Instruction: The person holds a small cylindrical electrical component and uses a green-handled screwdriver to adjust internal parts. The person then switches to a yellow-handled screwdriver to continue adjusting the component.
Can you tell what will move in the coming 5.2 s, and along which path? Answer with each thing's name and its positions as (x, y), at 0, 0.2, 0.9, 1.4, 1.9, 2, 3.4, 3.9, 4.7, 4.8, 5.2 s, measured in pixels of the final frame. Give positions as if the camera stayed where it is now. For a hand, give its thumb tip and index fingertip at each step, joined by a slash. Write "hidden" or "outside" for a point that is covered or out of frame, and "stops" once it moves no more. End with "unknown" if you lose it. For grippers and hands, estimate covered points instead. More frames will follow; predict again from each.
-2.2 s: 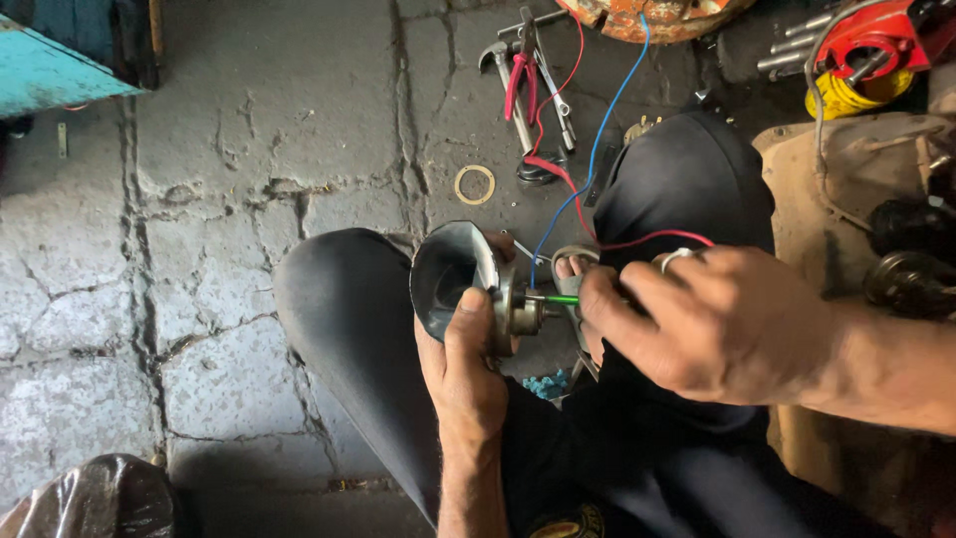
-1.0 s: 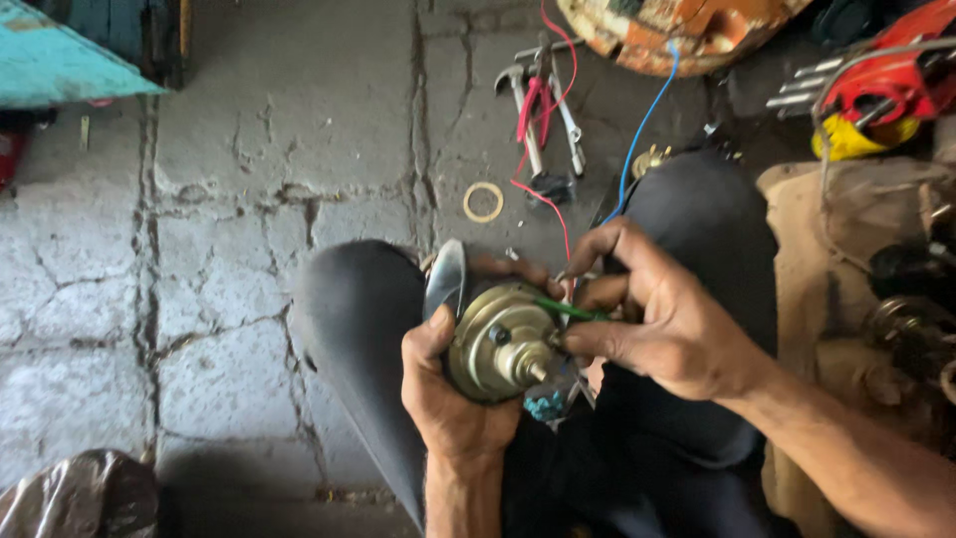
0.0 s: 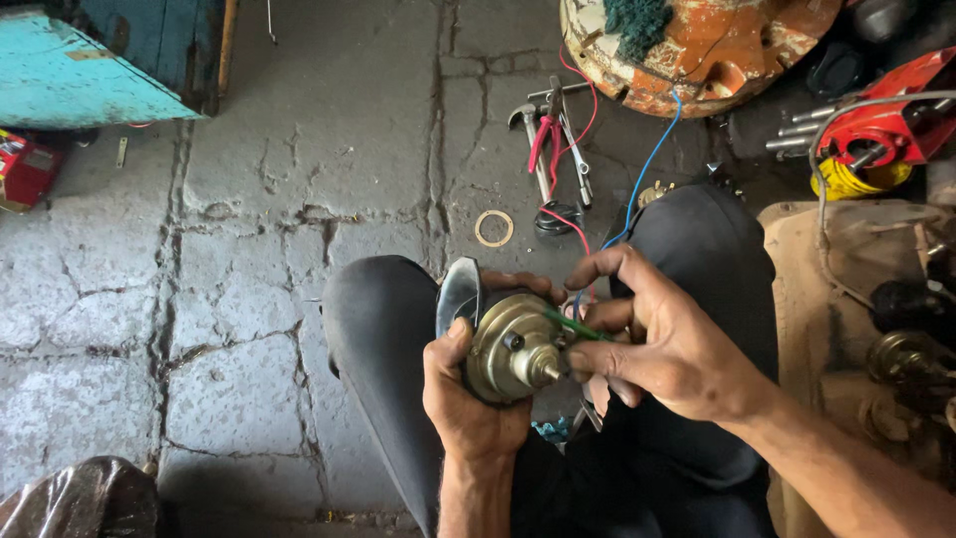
black and brass vehicle horn: (505, 342) (507, 344) (508, 348) (552, 377) (582, 360) (563, 352) (430, 216) (443, 219) stops
green-handled screwdriver: (580, 329) (584, 330) (585, 329) (665, 258) (639, 209) (753, 208) (607, 272) (604, 273) (615, 289) (612, 289) (617, 277)
red wire: (580, 233) (597, 232) (581, 238) (587, 228) (595, 246) (605, 228) (488, 158) (491, 159) (503, 160) stops
blue wire: (639, 182) (643, 183) (639, 186) (644, 180) (658, 155) (638, 178) (519, 126) (534, 135) stops
left hand: (458, 329)/(510, 283) (459, 327)/(515, 283) (459, 328)/(511, 285) (506, 368)/(589, 291) (578, 352)/(604, 330) (553, 351)/(603, 318) (362, 174)/(445, 151) (377, 177)/(460, 157) stops
right hand: (577, 358)/(575, 293) (575, 352)/(576, 290) (578, 356)/(579, 303) (666, 260)/(654, 259) (628, 222)/(627, 208) (705, 219)/(720, 198) (564, 244)/(542, 229) (557, 236)/(541, 222) (567, 240)/(548, 229) stops

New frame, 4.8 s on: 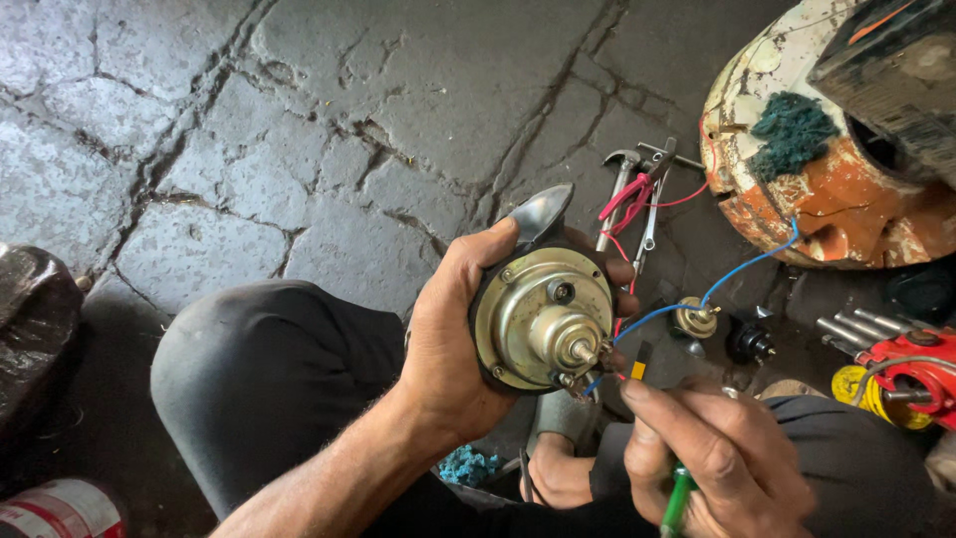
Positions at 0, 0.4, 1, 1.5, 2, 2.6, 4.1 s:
black and brass vehicle horn: (544, 312) (545, 310) (519, 288) (530, 300) (531, 312) (535, 312) (527, 323)
green-handled screwdriver: (678, 498) (689, 486) (647, 386) (611, 379) (610, 389) (621, 397) (634, 368)
red wire: (633, 276) (635, 281) (641, 298) (654, 314) (658, 320) (696, 331) (672, 286)
blue wire: (702, 302) (701, 296) (683, 289) (699, 291) (720, 297) (737, 278) (765, 311)
left hand: (498, 221)/(601, 256) (499, 225)/(599, 257) (518, 256)/(566, 255) (534, 288)/(566, 260) (540, 302)/(579, 284) (560, 321)/(560, 277) (482, 241)/(578, 258)
right hand: (649, 395)/(644, 389) (647, 398)/(644, 380) (666, 416)/(662, 390) (639, 395)/(618, 395) (639, 404)/(613, 399) (618, 438)/(614, 407) (615, 393)/(624, 359)

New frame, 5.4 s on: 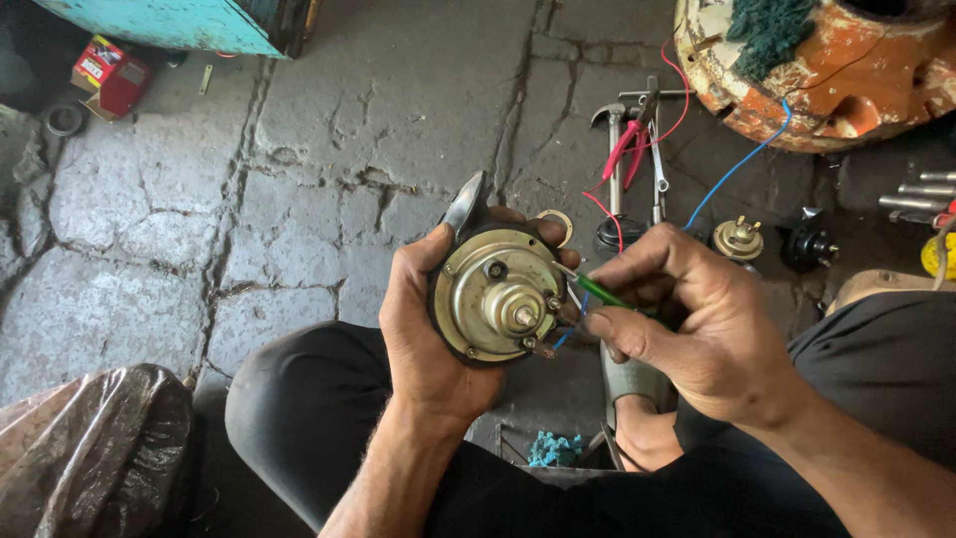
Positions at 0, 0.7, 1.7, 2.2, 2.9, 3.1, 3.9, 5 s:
black and brass vehicle horn: (496, 288) (477, 282) (484, 282) (478, 285) (486, 291) (481, 299) (485, 291) (500, 309)
green-handled screwdriver: (609, 297) (604, 309) (583, 321) (580, 329) (583, 337) (580, 334) (636, 315) (603, 304)
red wire: (612, 220) (635, 228) (613, 264) (624, 268) (631, 273) (631, 274) (652, 246) (601, 235)
blue wire: (702, 206) (658, 210) (657, 224) (664, 221) (679, 222) (669, 206) (701, 233) (707, 236)
left hand: (435, 233)/(521, 220) (434, 245)/(504, 220) (497, 283)/(506, 238) (487, 284)/(507, 231) (484, 302)/(525, 247) (504, 322)/(508, 247) (434, 244)/(510, 231) (427, 258)/(517, 238)
right hand: (602, 327)/(605, 294) (609, 337)/(603, 314) (603, 328)/(632, 379) (609, 330)/(622, 390) (615, 327)/(626, 398) (616, 329)/(629, 390) (605, 350)/(605, 354) (587, 346)/(600, 297)

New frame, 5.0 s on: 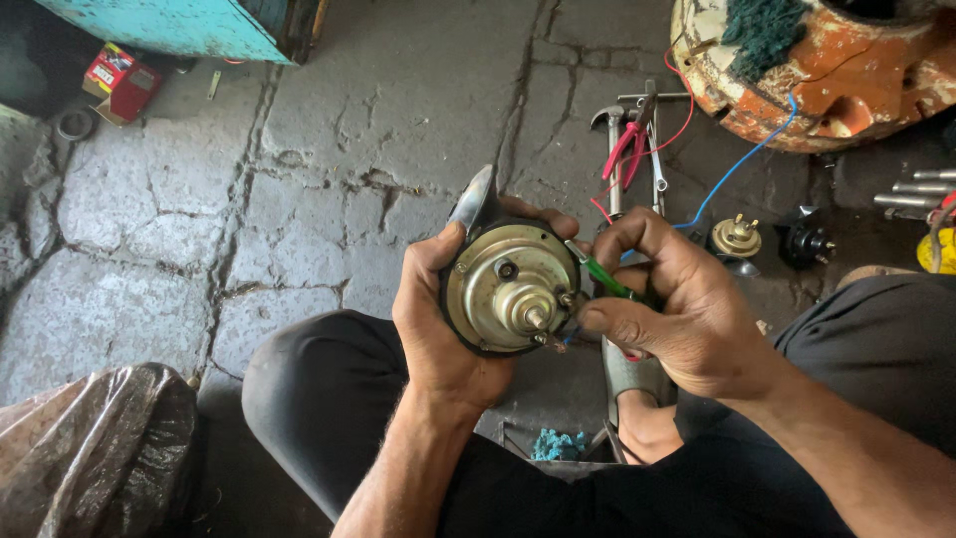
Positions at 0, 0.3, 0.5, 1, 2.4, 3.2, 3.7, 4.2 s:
black and brass vehicle horn: (508, 281) (509, 281) (508, 278) (516, 250) (534, 230) (577, 211) (577, 208) (586, 208)
green-handled screwdriver: (606, 278) (602, 275) (607, 264) (658, 235) (669, 280) (672, 293) (689, 282) (695, 265)
red wire: (603, 212) (605, 214) (608, 211) (628, 209) (659, 203) (677, 206) (656, 211) (663, 214)
blue wire: (705, 205) (704, 204) (705, 198) (712, 190) (720, 180) (788, 198) (744, 190) (751, 188)
left hand: (439, 231)/(524, 214) (443, 229)/(526, 211) (430, 217)/(532, 214) (390, 215)/(479, 195) (578, 278)/(453, 165) (589, 265)/(518, 144) (616, 274)/(547, 165) (626, 272)/(564, 164)
right hand: (592, 318)/(604, 272) (587, 313)/(600, 273) (582, 304)/(607, 268) (628, 290)/(618, 273) (640, 275)/(631, 260) (645, 290)/(637, 276) (654, 292)/(641, 287) (661, 280)/(651, 271)

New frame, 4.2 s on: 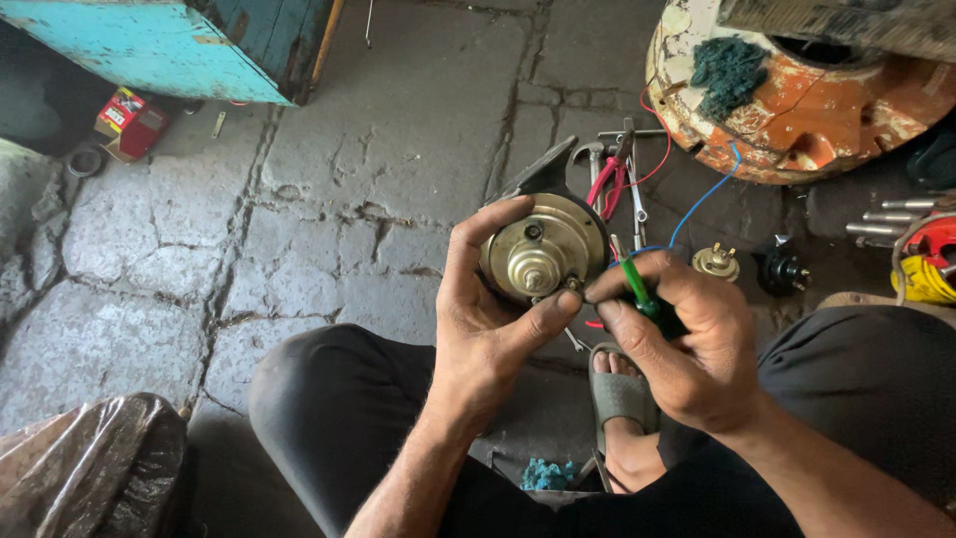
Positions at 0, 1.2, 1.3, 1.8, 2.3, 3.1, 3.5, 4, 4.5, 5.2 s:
black and brass vehicle horn: (541, 242) (542, 254) (548, 250) (541, 257) (551, 290) (558, 291) (555, 310) (579, 336) (603, 329) (599, 332)
green-handled screwdriver: (642, 293) hidden hidden (633, 269) (616, 339) (643, 369) (666, 388) (701, 417) (693, 398) (687, 379)
red wire: (612, 247) (593, 313) (598, 320) (591, 321) (604, 346) (625, 193) (631, 192) (611, 248) (629, 246) (622, 249)
blue wire: (681, 224) (645, 252) (613, 279) (649, 240) (671, 256) (664, 264) (650, 246) (690, 221) (724, 230) (712, 228)
left hand: (576, 300)/(522, 203) (581, 297)/(539, 215) (581, 302)/(544, 224) (570, 309)/(537, 223) (587, 340)/(556, 250) (589, 346)/(560, 255) (582, 371)/(576, 299) (589, 395)/(601, 324) (613, 394)/(624, 323) (612, 394)/(622, 323)
right hand: (613, 308)/(603, 299) (631, 249)/(631, 226) (618, 248)/(618, 227) (636, 295)/(630, 251) (630, 351)/(637, 324) (638, 368)/(651, 349) (660, 391)/(672, 366) (702, 428)/(701, 395) (689, 409)/(698, 380) (682, 403)/(680, 387)

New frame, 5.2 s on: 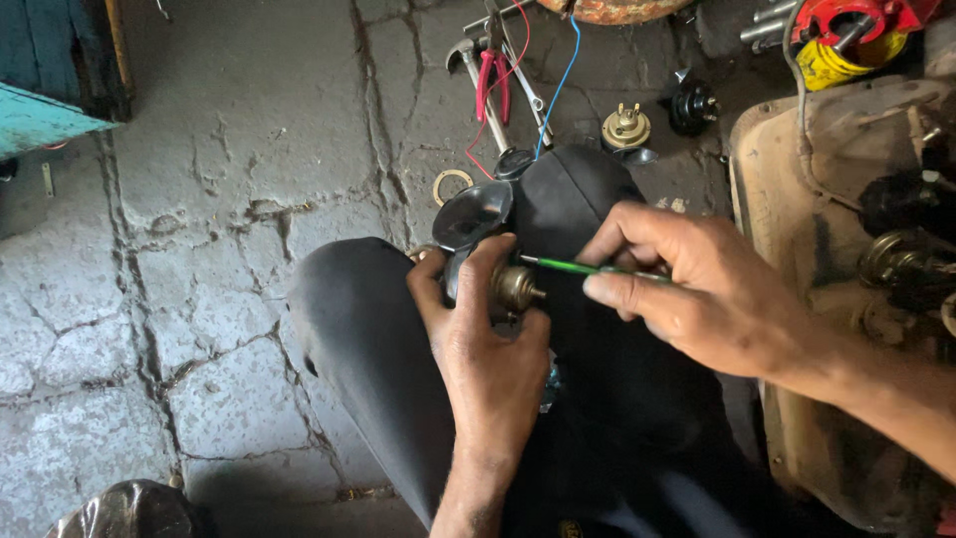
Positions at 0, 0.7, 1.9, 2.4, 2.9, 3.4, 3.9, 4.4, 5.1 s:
black and brass vehicle horn: (485, 257) (484, 266) (512, 270) (516, 270) (521, 275) (521, 267) (521, 272) (463, 298) (349, 292)
green-handled screwdriver: (590, 271) (571, 270) (620, 291) (585, 276) (627, 284) (592, 269) (602, 277) (812, 216) (677, 251)
red wire: (474, 155) (473, 168) (467, 178) (480, 186) (496, 182) (492, 175) (498, 177) (557, 192) (585, 115)
blue wire: (557, 93) (558, 102) (557, 113) (557, 115) (582, 109) (573, 105) (578, 107) (585, 141) (516, 164)
left hand: (524, 315)/(503, 239) (522, 317)/(499, 244) (549, 329)/(526, 252) (557, 329)/(528, 253) (564, 327)/(537, 256) (562, 327)/(534, 251) (564, 327)/(536, 257) (527, 359)/(442, 310) (502, 296)/(402, 245)
right hand: (591, 298)/(588, 280) (583, 270)/(600, 281) (601, 319)/(608, 287) (603, 285)/(614, 290) (608, 307)/(616, 268) (622, 289)/(639, 288) (604, 302)/(622, 282) (801, 198)/(766, 209) (663, 238)/(673, 226)

